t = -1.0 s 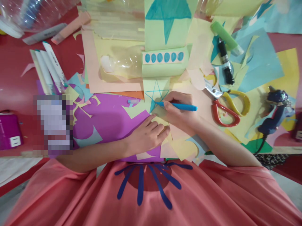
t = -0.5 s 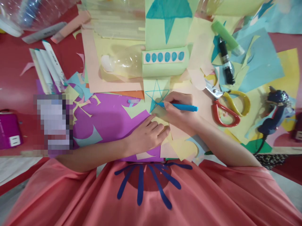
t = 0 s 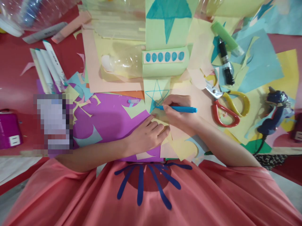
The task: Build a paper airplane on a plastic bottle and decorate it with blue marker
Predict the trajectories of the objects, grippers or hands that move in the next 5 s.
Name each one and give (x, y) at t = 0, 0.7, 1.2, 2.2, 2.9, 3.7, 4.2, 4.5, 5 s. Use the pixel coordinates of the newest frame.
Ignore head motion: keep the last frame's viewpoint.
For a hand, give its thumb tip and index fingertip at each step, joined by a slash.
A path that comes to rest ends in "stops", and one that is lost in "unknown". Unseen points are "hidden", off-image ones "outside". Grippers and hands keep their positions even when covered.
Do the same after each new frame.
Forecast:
blue marker: (177, 109) (178, 106) (179, 106) (184, 99) stops
right hand: (164, 107)/(169, 113) (166, 103)/(171, 110) (167, 104)/(172, 110) (166, 98)/(174, 105) (167, 99)/(173, 105) (168, 98)/(176, 104) (167, 100)/(177, 106) (169, 98)/(175, 105) (168, 100)/(178, 106)

